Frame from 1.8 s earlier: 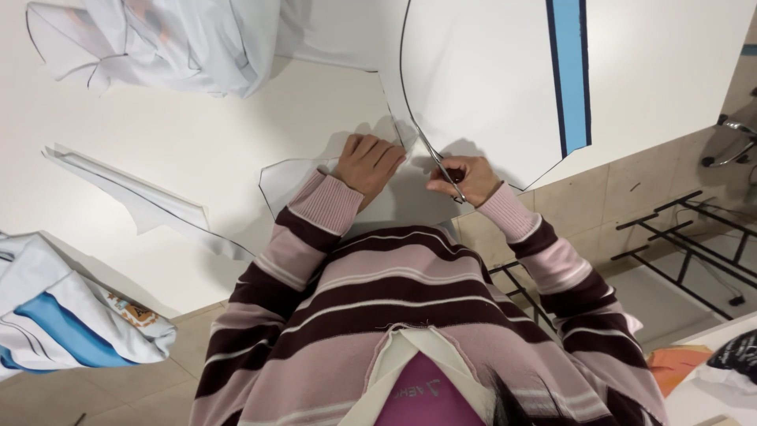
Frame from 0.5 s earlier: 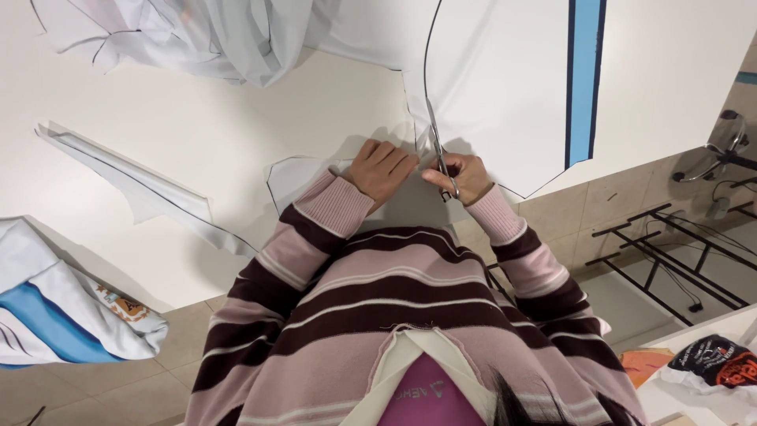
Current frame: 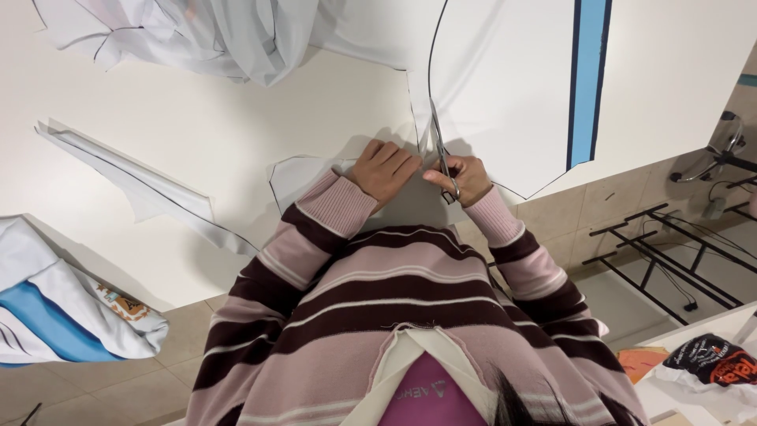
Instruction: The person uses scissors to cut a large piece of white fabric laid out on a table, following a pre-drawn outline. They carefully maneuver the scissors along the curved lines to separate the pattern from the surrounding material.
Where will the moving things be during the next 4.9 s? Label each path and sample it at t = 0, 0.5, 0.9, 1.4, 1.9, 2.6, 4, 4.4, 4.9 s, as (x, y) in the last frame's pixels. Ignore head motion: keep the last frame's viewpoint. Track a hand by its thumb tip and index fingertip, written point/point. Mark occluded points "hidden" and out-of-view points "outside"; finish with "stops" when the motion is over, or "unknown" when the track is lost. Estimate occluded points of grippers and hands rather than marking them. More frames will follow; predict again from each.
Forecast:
metal scissors: (442, 155) (438, 146) (437, 140) (431, 133) (533, 176) (524, 185) (538, 105) (596, 82) (431, 191)
white sleeve panel with blue stripe: (517, 85) (517, 85) (517, 85) (517, 85) (517, 85) (517, 85) (475, 44) (492, 45) (499, 68)
crumpled white fabric offcut: (213, 35) (213, 35) (213, 35) (216, 15) (199, 9) hidden (126, 37) (194, 174) (199, 185)
left hand: (410, 166)/(414, 158) (406, 171)/(412, 162) (406, 172)/(415, 160) (386, 152)/(392, 135) (285, 254)/(208, 189) unknown
right hand: (425, 177)/(436, 181) (421, 163)/(429, 172) (421, 156)/(430, 167) (419, 154)/(421, 166) (504, 171)/(531, 152) (497, 183)/(525, 165) (502, 119)/(559, 97) (538, 101)/(592, 73) (427, 213)/(428, 205)

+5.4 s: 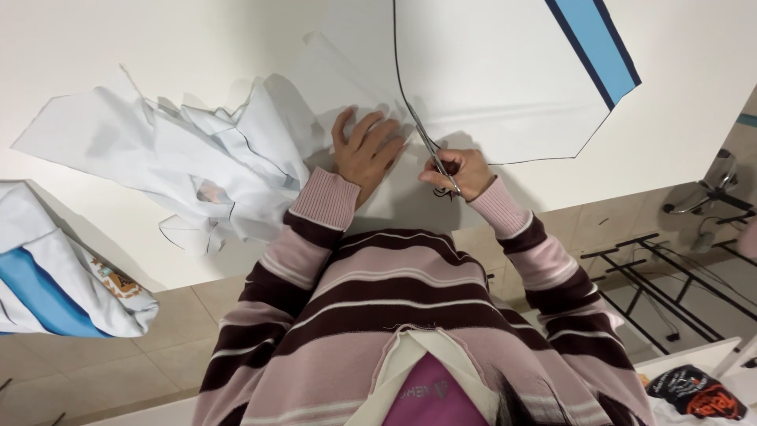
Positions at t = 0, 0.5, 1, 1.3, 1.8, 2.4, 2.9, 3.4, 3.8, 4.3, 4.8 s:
metal scissors: (434, 153) (437, 150) (432, 138) (430, 133) (429, 135) (427, 121) (426, 117) (426, 108) (426, 98) (427, 95) (425, 76)
right hand: (423, 178)/(430, 176) (427, 178)/(436, 177) (421, 165)/(428, 167) (418, 160)/(428, 165) (416, 161)/(426, 168) (414, 142)/(420, 155) (413, 140)/(423, 152) (410, 132)/(419, 146) (410, 120)/(418, 137) (411, 116)/(421, 133) (408, 96)/(417, 117)

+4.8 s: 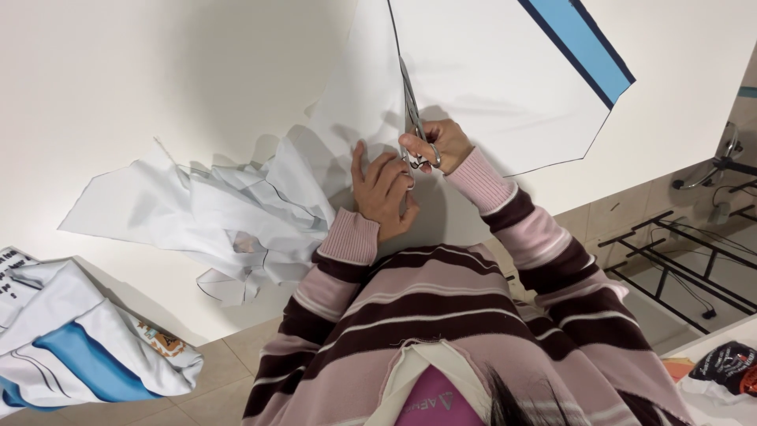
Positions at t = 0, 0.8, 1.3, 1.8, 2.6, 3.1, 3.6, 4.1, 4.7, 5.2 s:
metal scissors: (415, 116) (411, 100) (413, 98) (411, 77) (414, 64) (410, 48) (413, 42) (412, 20) (412, 20) (520, 133)
white sleeve panel with blue stripe: (503, 77) (503, 77) (503, 77) (503, 77) (503, 77) (503, 77) (503, 77) (503, 77) (503, 77) (450, 80)
left hand: (405, 192)/(406, 185) (407, 194)/(407, 186) (407, 192)/(408, 185) (409, 193)/(408, 185) (409, 193)/(409, 186) (410, 191)/(411, 185) (411, 191)/(412, 185) (411, 190)/(413, 185) (407, 188)/(408, 178) (391, 147)/(390, 111)
right hand: (401, 138)/(413, 154) (397, 116)/(406, 139) (398, 116)/(413, 137) (397, 100)/(414, 124) (398, 86)/(418, 106) (395, 70)/(415, 92) (397, 66)/(418, 87) (394, 46)/(417, 70) (397, 45)/(418, 68) (486, 147)/(514, 126)

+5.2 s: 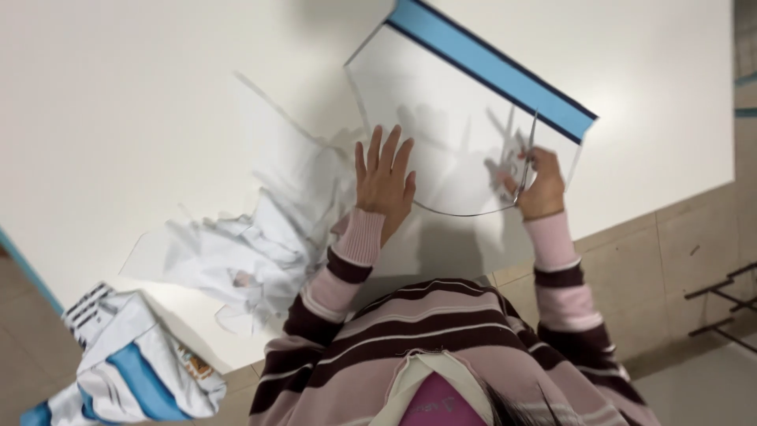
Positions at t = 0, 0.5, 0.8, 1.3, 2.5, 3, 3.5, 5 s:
metal scissors: (528, 160) (569, 146) (555, 169) (456, 272) (410, 242) (411, 238) (409, 230) (408, 218)
white sleeve panel with blue stripe: (464, 118) (486, 161) (505, 177) (500, 180) (474, 171) (474, 167) (468, 164) (461, 152)
left hand: (405, 173)/(402, 141) (456, 254)/(451, 219) (398, 232)/(389, 215) (390, 215)/(379, 214) (391, 209)/(375, 200) stops
right hand: (497, 174)/(521, 154) (551, 158)/(577, 132) (533, 188)/(562, 162) (451, 291)/(448, 272) (396, 260)/(405, 262) (398, 258)/(406, 262) (395, 247)/(408, 255) (397, 237)/(411, 248)

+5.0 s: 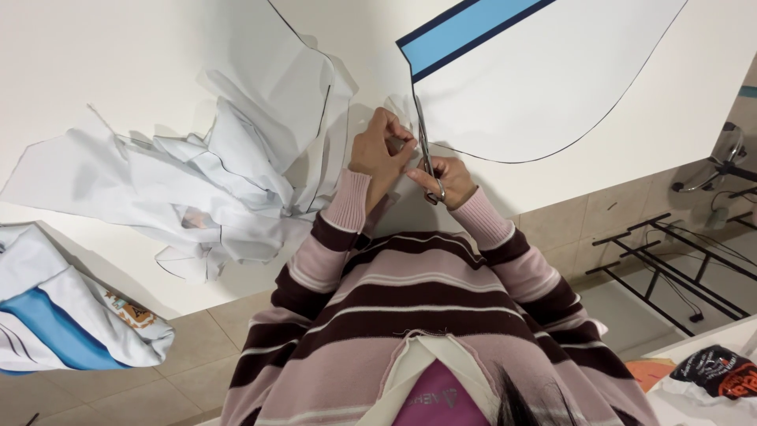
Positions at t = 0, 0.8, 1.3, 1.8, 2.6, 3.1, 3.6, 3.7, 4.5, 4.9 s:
metal scissors: (426, 151) (427, 138) (429, 129) (430, 117) (445, 127) (449, 122) (447, 121) (448, 124) (386, 235) (464, 239)
white sleeve panel with blue stripe: (535, 71) (542, 72) (546, 70) (551, 64) (566, 64) stops
crumpled white fabric offcut: (213, 172) (213, 172) (213, 172) (213, 172) (213, 172) (213, 172) (213, 172) (213, 172) (213, 172) (210, 61)
left hand: (415, 142)/(396, 130) (414, 147)/(398, 136) (415, 149)/(397, 138) (415, 151)/(399, 140) (410, 165)/(408, 107) (414, 164)/(413, 104) (415, 164)/(413, 104) (414, 163)/(413, 105) (309, 184)/(208, 143) (251, 110)/(233, 70)
right hand: (412, 173)/(425, 186) (417, 161)/(431, 177) (418, 150)/(435, 167) (419, 141)/(434, 159) (439, 141)/(454, 146) (443, 142)/(465, 143) (437, 131)/(460, 131) (437, 130)/(461, 131) (408, 185)/(412, 148) (405, 187)/(406, 159)

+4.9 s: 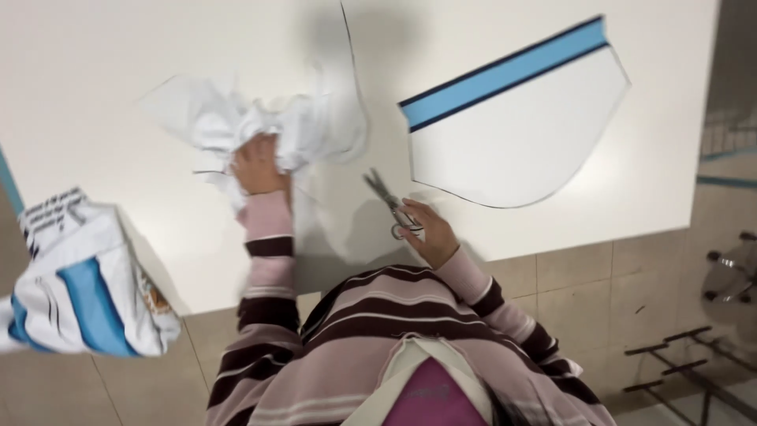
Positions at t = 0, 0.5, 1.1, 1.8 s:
metal scissors: (393, 205) (534, 254) (534, 254) hidden
white sleeve panel with blue stripe: (516, 123) (527, 126) (462, 121) (544, 149)
crumpled white fabric offcut: (258, 128) (296, 79) (212, 22) hidden
left hand: (284, 167)/(273, 135) (293, 101)/(258, 64) (399, 74)/(416, 56) (543, 57)/(543, 48)
right hand: (402, 230)/(403, 205) (438, 185)/(461, 154) (460, 178)/(473, 164) (576, 182)/(582, 177)

